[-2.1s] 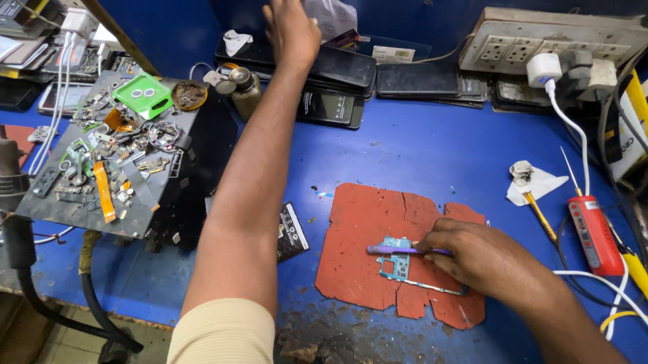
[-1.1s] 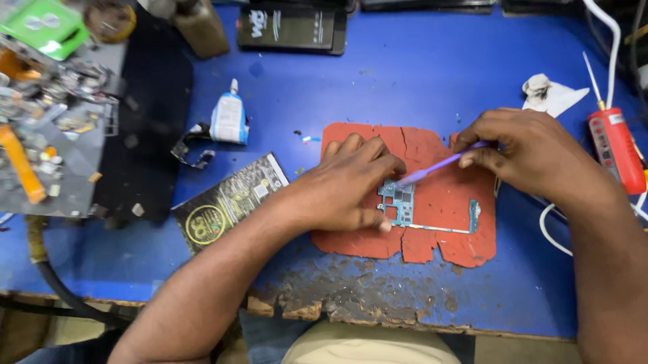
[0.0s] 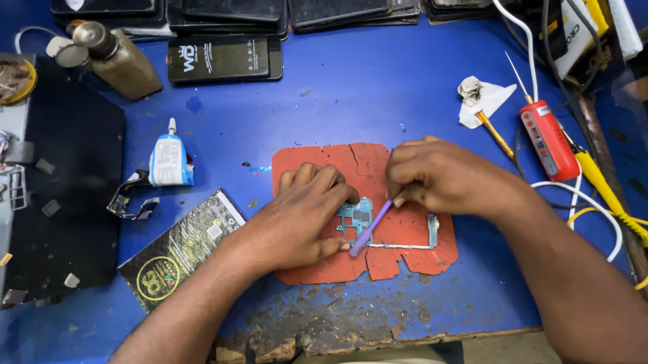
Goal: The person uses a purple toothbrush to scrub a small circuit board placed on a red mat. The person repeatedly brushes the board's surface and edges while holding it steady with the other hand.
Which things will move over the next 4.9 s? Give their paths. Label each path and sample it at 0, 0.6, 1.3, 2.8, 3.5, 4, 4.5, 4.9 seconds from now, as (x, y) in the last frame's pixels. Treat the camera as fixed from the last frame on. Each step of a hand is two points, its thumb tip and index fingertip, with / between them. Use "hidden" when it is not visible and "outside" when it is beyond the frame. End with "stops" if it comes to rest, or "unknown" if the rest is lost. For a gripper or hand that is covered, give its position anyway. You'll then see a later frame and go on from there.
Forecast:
purple toothbrush: (380, 216) (376, 217) (374, 217) (394, 192) (388, 195) (380, 210) (396, 192) (375, 216)
left hand: (344, 251)/(355, 200) (345, 249)/(356, 199) (334, 237)/(354, 199) stops

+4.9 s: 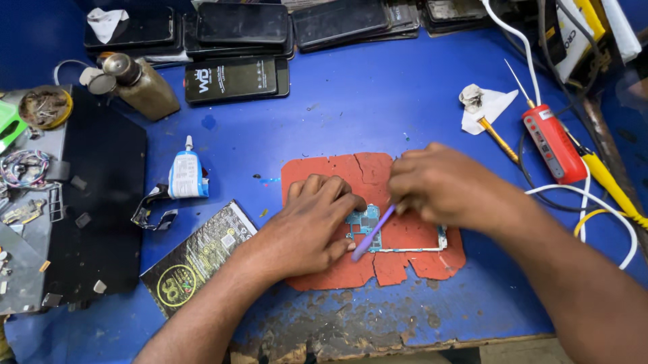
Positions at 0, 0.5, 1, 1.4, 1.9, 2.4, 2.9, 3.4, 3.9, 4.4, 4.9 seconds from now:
purple toothbrush: (382, 222) (405, 190) (393, 198) (404, 194) (387, 204) (394, 198) (400, 197) (392, 201) (407, 197) (391, 205) (408, 202)
left hand: (343, 242)/(362, 206) (343, 243)/(362, 204) (358, 256)/(362, 203) stops
right hand: (419, 198)/(411, 194) (423, 184)/(416, 181) (428, 189)/(421, 184) (418, 202)/(412, 192) (416, 207)/(404, 198) (419, 207)/(412, 195) (424, 204)/(421, 198) (421, 205)/(416, 195) (429, 205)/(426, 198) (418, 210)/(412, 197) (429, 211)/(429, 198)

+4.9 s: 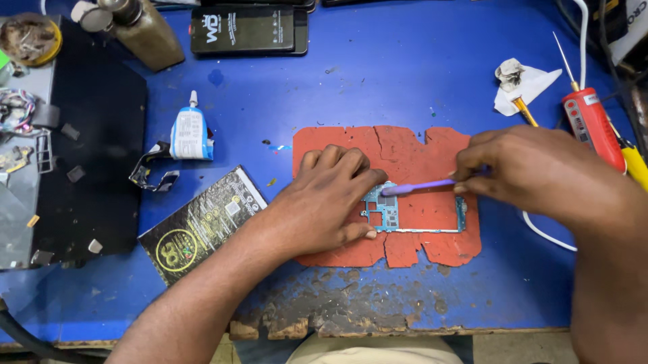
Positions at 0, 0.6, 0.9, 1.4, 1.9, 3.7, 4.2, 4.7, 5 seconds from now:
purple toothbrush: (425, 185) (411, 195) (415, 195) (411, 196) (419, 147) hidden (402, 76) (424, 168) (412, 177)
right hand: (448, 197)/(449, 183) (439, 204)/(433, 190) (444, 208)/(440, 191) (435, 207)/(428, 193) (453, 156)/(454, 134) unknown

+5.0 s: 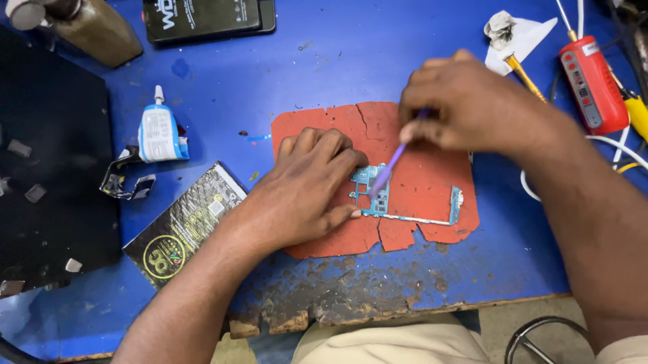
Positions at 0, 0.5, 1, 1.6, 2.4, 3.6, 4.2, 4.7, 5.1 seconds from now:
purple toothbrush: (396, 157) (393, 172) (401, 149) (397, 140) (398, 154) (389, 158) (389, 174) (401, 154) (403, 150)
right hand: (406, 144)/(416, 125) (406, 145)/(409, 132) (410, 141)/(419, 126) (402, 134)/(411, 119) (415, 144)/(430, 124) (415, 150)/(429, 122) (403, 151)/(416, 126) (402, 151)/(417, 127) (399, 144)/(412, 121)

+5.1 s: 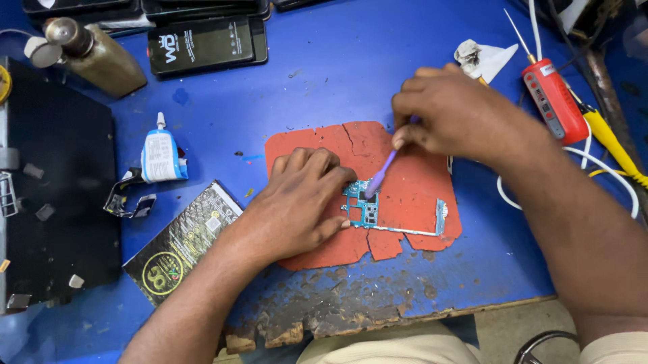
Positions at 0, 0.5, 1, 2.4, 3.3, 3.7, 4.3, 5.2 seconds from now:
purple toothbrush: (388, 164) (371, 196) (387, 163) (381, 177) (389, 172) (376, 181) (376, 180) (389, 176)
right hand: (384, 159)/(395, 137) (387, 165)/(391, 147) (391, 158)/(400, 139) (404, 168)/(428, 149) (405, 169)/(426, 151) stops

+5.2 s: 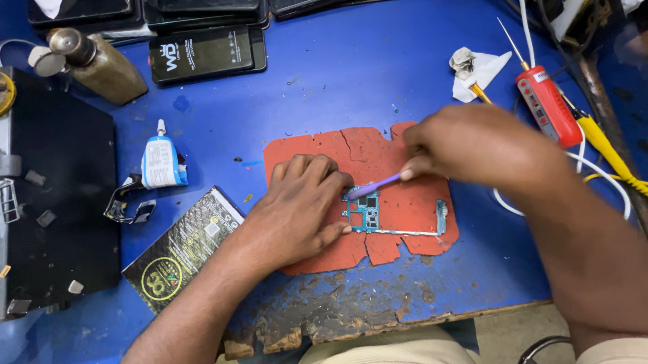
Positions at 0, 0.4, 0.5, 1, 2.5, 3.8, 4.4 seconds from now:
purple toothbrush: (386, 181) (374, 187) (385, 181) (378, 181) (396, 178) (389, 183) (387, 168)
right hand: (401, 179)/(419, 158) (399, 179)/(421, 160) (401, 178)/(419, 159) (399, 176)/(419, 160) (407, 178)/(430, 162) (390, 164)/(394, 144) (387, 161)/(399, 140)

